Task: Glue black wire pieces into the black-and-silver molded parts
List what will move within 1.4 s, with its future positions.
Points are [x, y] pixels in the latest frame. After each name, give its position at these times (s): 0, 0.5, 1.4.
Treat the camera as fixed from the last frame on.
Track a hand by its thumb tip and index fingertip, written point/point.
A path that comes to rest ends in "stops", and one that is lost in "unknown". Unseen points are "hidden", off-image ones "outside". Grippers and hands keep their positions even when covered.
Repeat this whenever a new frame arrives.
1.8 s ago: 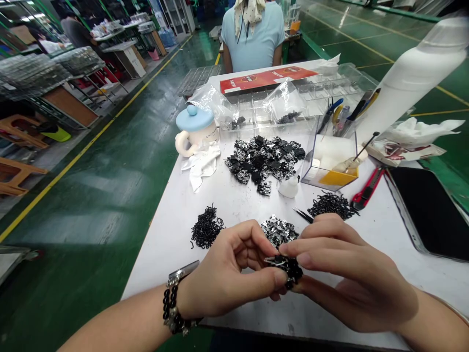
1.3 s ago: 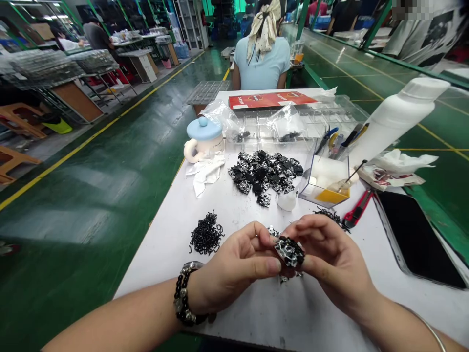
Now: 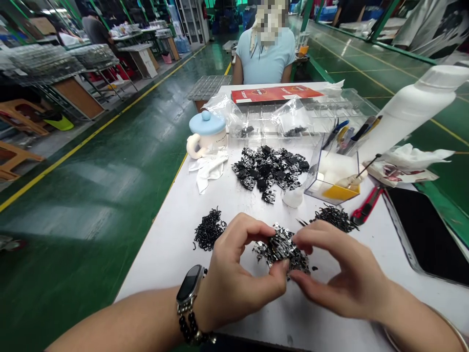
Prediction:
black-and-silver molded part: [281, 248] [300, 271] [299, 287]
left hand: [278, 263]/[276, 235] [290, 278]/[304, 255] [297, 294]/[316, 279]
right hand: [296, 266]/[296, 246] [307, 269]/[304, 258] [306, 280]/[301, 272]

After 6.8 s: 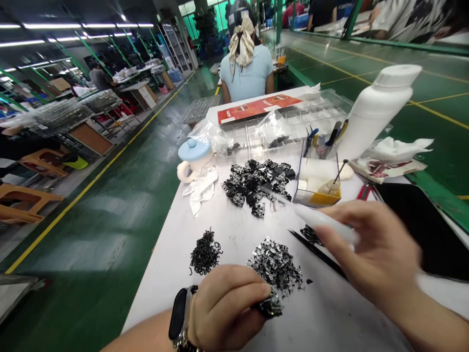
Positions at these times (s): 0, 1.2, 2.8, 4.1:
black-and-silver molded part: [271, 304] [277, 312] [274, 307] [271, 274]
small white glue bottle: [328, 227] [281, 212] stops
thin black-tipped applicator stick: [339, 173] [367, 252] [449, 164] [345, 176]
left hand: [258, 311]/[267, 290] [265, 320]/[274, 299] [263, 310]/[272, 291] [271, 283]/[282, 267]
right hand: [323, 232]/[334, 228] [371, 240]/[411, 205] [427, 173]/outside [286, 281]/[284, 278]

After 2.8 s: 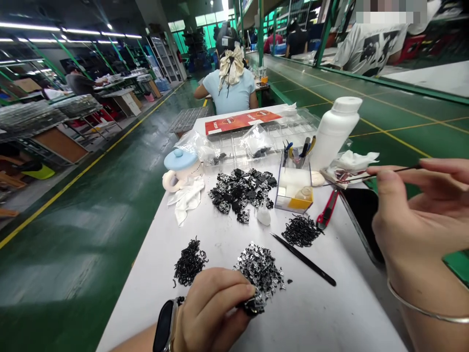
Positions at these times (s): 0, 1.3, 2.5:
black-and-silver molded part: [254, 304] [252, 275] [248, 284]
thin black-tipped applicator stick: [377, 174] [314, 182] [314, 182]
left hand: [244, 308]/[252, 290] [253, 284]/[261, 267] [248, 290]/[257, 278]
right hand: [367, 180]/[430, 154] [265, 279]/[262, 276] [263, 283]/[257, 277]

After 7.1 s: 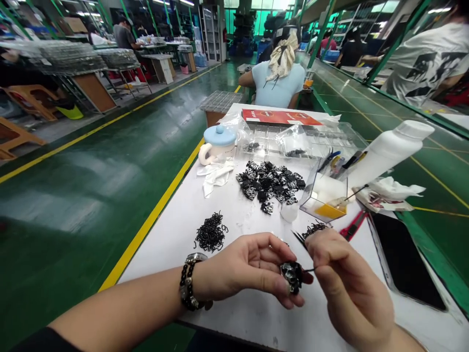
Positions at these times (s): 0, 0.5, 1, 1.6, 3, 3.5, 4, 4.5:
black-and-silver molded part: [292, 277] [293, 282] [293, 282] [294, 290] [297, 298] stops
short black wire piece: [309, 270] [297, 276] hidden hidden hidden hidden hidden hidden
left hand: [290, 290]/[290, 261] [291, 293]/[293, 268] [291, 294]/[293, 269] [292, 316]/[294, 276] [287, 324]/[298, 283] [286, 320]/[298, 283] stops
right hand: [320, 268]/[317, 277] [302, 281]/[302, 284] [307, 279]/[307, 284] [301, 290]/[306, 286] [311, 305]/[311, 297] [308, 306]/[310, 298] [312, 300]/[312, 299] [306, 305]/[308, 302]

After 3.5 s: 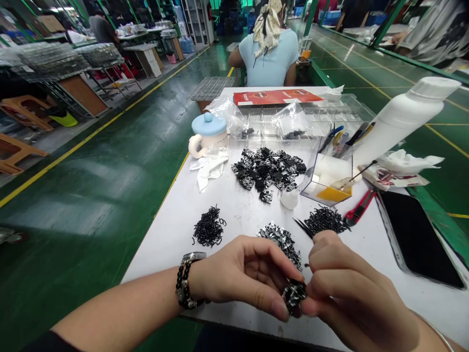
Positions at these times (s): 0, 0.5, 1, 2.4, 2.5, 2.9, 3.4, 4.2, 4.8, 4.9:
black-and-silver molded part: [294, 296] [293, 295] [293, 294] [293, 294] [292, 292] [294, 294] [292, 293] [292, 279] [291, 288] [291, 289]
left hand: [283, 323]/[296, 280] [283, 322]/[297, 277] [285, 321]/[296, 279] [287, 319]/[294, 281] [286, 316]/[293, 277] [288, 313]/[289, 281] [291, 305]/[290, 280] [287, 291]/[290, 259] [286, 320]/[287, 275] [287, 325]/[285, 281]
right hand: [307, 305]/[309, 297] [311, 300]/[311, 298] [306, 302]/[307, 301] [302, 299]/[291, 283] [302, 295]/[290, 281] [302, 295]/[297, 288] [302, 292]/[299, 290] [308, 274]/[292, 260] [295, 289]/[295, 283] [295, 293]/[290, 282]

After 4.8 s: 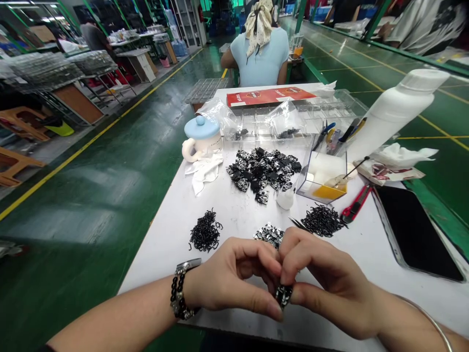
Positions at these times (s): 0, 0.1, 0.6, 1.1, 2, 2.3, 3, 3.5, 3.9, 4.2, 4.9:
black-and-silver molded part: [284, 293] [284, 295] [285, 295] [277, 269] [271, 256] [270, 250] [273, 248] stops
short black wire piece: hidden hidden hidden hidden [337, 235] [319, 237] [286, 251] hidden hidden hidden hidden
left hand: [279, 328]/[280, 281] [280, 333]/[278, 287] [278, 344]/[275, 289] [272, 271]/[289, 252] [267, 258]/[281, 240] [265, 253]/[278, 237] [274, 253]/[272, 238] [273, 248]/[270, 236] [274, 249]/[272, 236] [275, 249]/[273, 236] [271, 247]/[270, 236]
right hand: [288, 295]/[288, 288] [288, 299]/[282, 288] [291, 304]/[276, 298] [354, 239]/[349, 237] [349, 239]/[342, 234] [327, 240]/[321, 236] [287, 251]/[291, 255] [285, 250]/[278, 248] [288, 254]/[280, 250] [288, 254]/[279, 251] [296, 242]/[295, 242]

